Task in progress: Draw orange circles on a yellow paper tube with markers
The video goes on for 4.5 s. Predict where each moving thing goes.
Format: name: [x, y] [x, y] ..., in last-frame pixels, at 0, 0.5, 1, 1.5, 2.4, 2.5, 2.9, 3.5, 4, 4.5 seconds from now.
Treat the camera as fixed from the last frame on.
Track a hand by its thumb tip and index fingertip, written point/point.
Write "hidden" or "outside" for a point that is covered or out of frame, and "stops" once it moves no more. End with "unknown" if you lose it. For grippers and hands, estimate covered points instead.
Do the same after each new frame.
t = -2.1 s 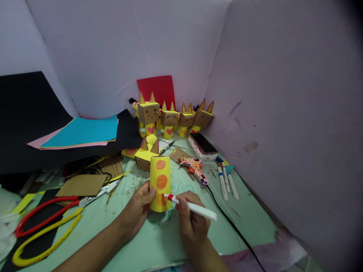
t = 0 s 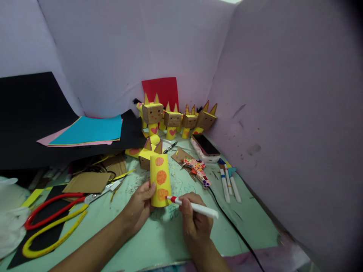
left hand: [162, 182]/[164, 179] [163, 182]/[165, 179] [163, 182]/[165, 182] [166, 187]/[167, 182] [165, 188]/[164, 182] [166, 188]/[164, 182] [167, 188]/[165, 181] [164, 186]/[166, 183] [166, 189]/[167, 187] [165, 188]/[167, 187]
right hand: [184, 200]/[176, 206] [185, 199]/[178, 203] [183, 200]/[176, 205] [187, 203]/[181, 207] [183, 205]/[177, 211] [183, 206]/[177, 213] [186, 205]/[178, 209] [198, 198]/[190, 203] [193, 201]/[186, 204] [191, 202]/[184, 203]

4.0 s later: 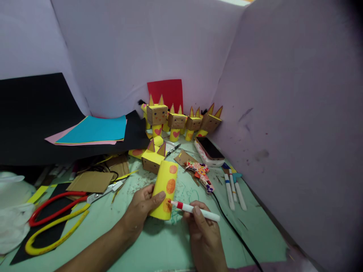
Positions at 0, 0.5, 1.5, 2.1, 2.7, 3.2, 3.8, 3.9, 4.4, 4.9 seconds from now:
white marker with red collar: [195, 210] [193, 210] [200, 211] [198, 213] [196, 213] [195, 213] [198, 218] [196, 222] [196, 225] [199, 223]
left hand: [168, 192]/[170, 190] [168, 192]/[169, 191] [165, 190]/[167, 189] [166, 192]/[168, 189] [166, 192]/[167, 190] [167, 195]/[169, 193] [170, 199]/[169, 191] stops
right hand: [196, 207]/[188, 208] [194, 208]/[187, 207] [203, 208]/[195, 210] [196, 209]/[192, 211] [194, 210]/[189, 210] [193, 210]/[188, 210] [193, 213]/[187, 216] [192, 214]/[187, 217] [191, 217]/[186, 223] [193, 216]/[188, 220]

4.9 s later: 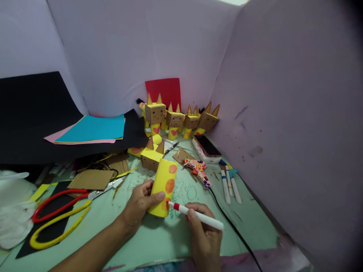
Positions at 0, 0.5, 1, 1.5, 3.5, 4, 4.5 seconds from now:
yellow paper tube with orange circles: [163, 187] [162, 188] [163, 188] [162, 187] hidden [157, 192] [154, 198]
white marker with red collar: [196, 215] [197, 216] [198, 218] [196, 220] [229, 180] [217, 176] [198, 170]
slim white marker with orange band: [229, 182] [229, 182] [229, 182] [229, 182] [229, 182] [234, 189] [242, 201]
right hand: [191, 209]/[186, 213] [191, 210]/[186, 214] [192, 211]/[187, 213] [191, 212]/[186, 216] [230, 185]/[224, 175] unknown

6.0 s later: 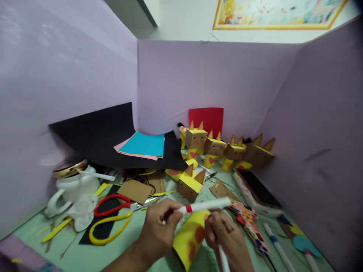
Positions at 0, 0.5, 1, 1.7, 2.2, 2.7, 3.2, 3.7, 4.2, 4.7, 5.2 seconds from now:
yellow paper tube with orange circles: [191, 239] [191, 239] [191, 239] [191, 239] [191, 239] [193, 234] [194, 224] stops
white marker with red collar: [204, 206] [107, 192] [116, 183] stops
slim white marker with orange band: [223, 258] [213, 231] [206, 211] [207, 246] [215, 232] [222, 233] [256, 264] outside outside outside outside
small white marker cap: hidden hidden [188, 195] [184, 214] [166, 197] hidden hidden hidden hidden hidden hidden
left hand: [178, 209]/[180, 213] [106, 204]/[103, 199] [148, 193]/[142, 182] [194, 218]/[190, 219] [168, 190]/[168, 189] [204, 235]/[201, 237] [199, 224]/[199, 221] [200, 225]/[201, 222] [201, 227]/[201, 222] [202, 227]/[200, 223] [201, 227]/[201, 226]

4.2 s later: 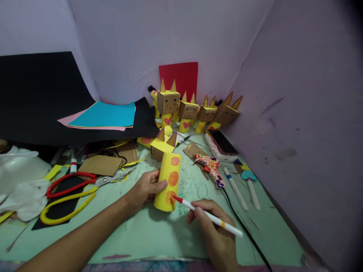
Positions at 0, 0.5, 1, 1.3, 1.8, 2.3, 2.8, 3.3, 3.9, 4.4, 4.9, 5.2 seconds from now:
slim white marker with orange band: [209, 216] [204, 216] [206, 211] [206, 211] [206, 209] [207, 196] [198, 204] [213, 212] [212, 206] [206, 207] stops
right hand: [196, 207]/[190, 214] [191, 207]/[185, 212] [193, 205]/[187, 211] [193, 204]/[187, 211] [194, 204]/[188, 211] [196, 192]/[196, 180] [187, 199]/[187, 186] [206, 205]/[194, 209] [203, 200]/[196, 202] [195, 202]/[189, 205] [196, 201]/[188, 208] [196, 202]/[188, 209]

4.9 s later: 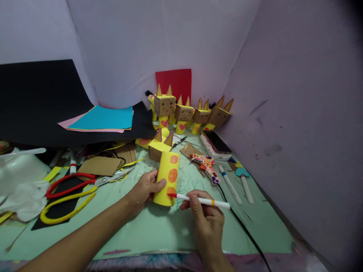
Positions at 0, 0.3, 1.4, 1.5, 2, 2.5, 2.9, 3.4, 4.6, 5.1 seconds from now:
slim white marker with orange band: [200, 200] [199, 200] [203, 200] [202, 200] [202, 200] [204, 199] [201, 200] [202, 201] [205, 190] [201, 191]
right hand: [192, 195]/[185, 202] [192, 195]/[185, 203] [194, 195]/[186, 201] [192, 195]/[185, 202] [192, 196]/[186, 203] [195, 194]/[188, 200] [195, 194]/[187, 201] [194, 195]/[186, 205] [208, 187]/[199, 188] [205, 187]/[196, 189]

